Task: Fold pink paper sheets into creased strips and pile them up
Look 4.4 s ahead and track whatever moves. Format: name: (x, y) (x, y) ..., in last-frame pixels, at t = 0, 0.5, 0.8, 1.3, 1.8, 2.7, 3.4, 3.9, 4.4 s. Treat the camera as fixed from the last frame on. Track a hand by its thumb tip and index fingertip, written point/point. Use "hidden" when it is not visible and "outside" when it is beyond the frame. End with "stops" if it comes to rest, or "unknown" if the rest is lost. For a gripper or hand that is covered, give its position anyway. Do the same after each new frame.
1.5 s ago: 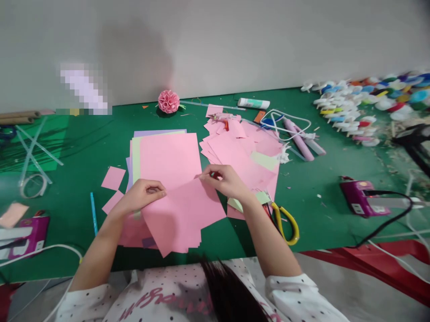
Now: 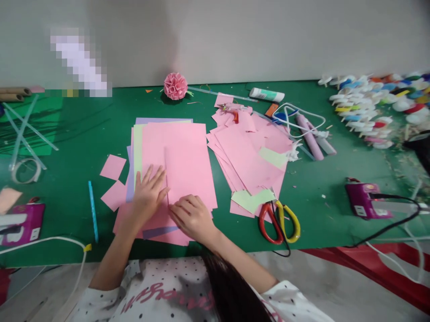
pink paper sheet: (190, 178) (193, 177) (195, 174) (193, 185) (192, 185) (176, 173) (173, 179) stops
left hand: (168, 187)/(168, 172) (168, 201)/(175, 188) (168, 204)/(174, 190) (168, 204)/(174, 191) (168, 203)/(173, 191) (160, 190)/(163, 178) (197, 213)/(194, 194) stops
right hand: (172, 210)/(170, 209) (175, 189)/(172, 191) (172, 177)/(171, 183) (175, 155)/(174, 159) (177, 147)/(175, 149) (201, 164)/(203, 166) (197, 187)/(194, 188) (195, 174)/(192, 179) (194, 157)/(191, 162)

